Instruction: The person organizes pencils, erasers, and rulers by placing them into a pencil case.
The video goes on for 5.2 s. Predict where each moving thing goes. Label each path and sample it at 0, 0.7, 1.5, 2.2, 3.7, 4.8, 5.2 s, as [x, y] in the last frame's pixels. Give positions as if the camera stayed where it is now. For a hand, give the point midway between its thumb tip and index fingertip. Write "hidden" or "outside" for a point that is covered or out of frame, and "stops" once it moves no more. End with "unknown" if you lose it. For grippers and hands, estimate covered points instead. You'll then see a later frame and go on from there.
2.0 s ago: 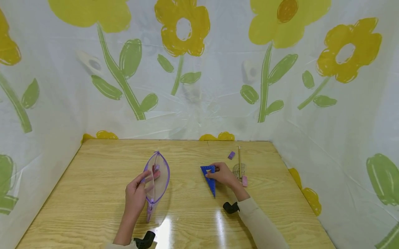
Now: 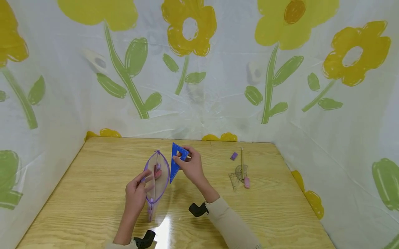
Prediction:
purple mesh pencil case: [156, 181] [156, 182] [155, 182] [148, 184] [149, 183] [151, 182] [153, 181]
blue triangle ruler: [177, 159] [163, 168] [160, 180] [160, 177] stops
left hand: [144, 176] [144, 176] [143, 177] [136, 179] [137, 178] [139, 177] [141, 176]
right hand: [174, 154] [160, 160] [159, 161] [184, 164] [229, 166] [245, 157] [245, 156]

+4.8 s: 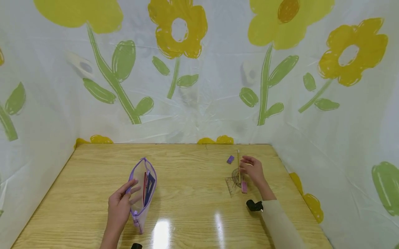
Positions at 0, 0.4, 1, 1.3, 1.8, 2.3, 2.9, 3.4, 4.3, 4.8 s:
yellow pencil: [239, 167] [239, 167] [236, 166] [237, 166] [240, 166] [240, 167] [233, 167] [227, 170] [204, 174] [188, 175]
right hand: [241, 160] [241, 159] [236, 162] [237, 162] [240, 161] [240, 160] [232, 157] [225, 159] [202, 168] [189, 163]

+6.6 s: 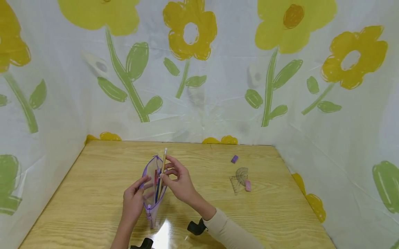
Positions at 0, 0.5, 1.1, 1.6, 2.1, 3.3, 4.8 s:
yellow pencil: [161, 174] [158, 185] stops
right hand: [161, 166] [157, 166] [156, 166] [156, 165] [168, 164] [199, 172] [225, 171]

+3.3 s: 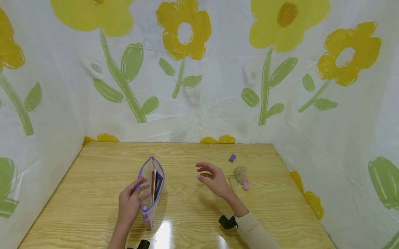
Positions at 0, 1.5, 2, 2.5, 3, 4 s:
right hand: [196, 171] [222, 170] [229, 165] [234, 158] [236, 156] [232, 160]

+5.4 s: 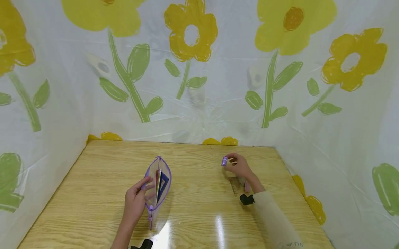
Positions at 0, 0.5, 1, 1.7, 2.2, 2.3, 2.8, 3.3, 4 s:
purple eraser: [224, 161] [218, 164] [206, 170] [181, 174] [171, 180] [170, 181] [166, 186] hidden hidden
right hand: [223, 163] [217, 166] [204, 172] [178, 177] [168, 182] [167, 184] [164, 188] [167, 186] [192, 187]

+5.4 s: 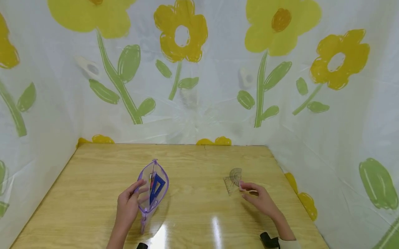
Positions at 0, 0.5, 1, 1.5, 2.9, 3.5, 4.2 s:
pink eraser: [241, 185] [241, 185] [241, 185] [241, 184] [233, 184] [219, 187] [205, 185]
right hand: [241, 191] [246, 186] [243, 185] [240, 185] [233, 189] [219, 191] [204, 189]

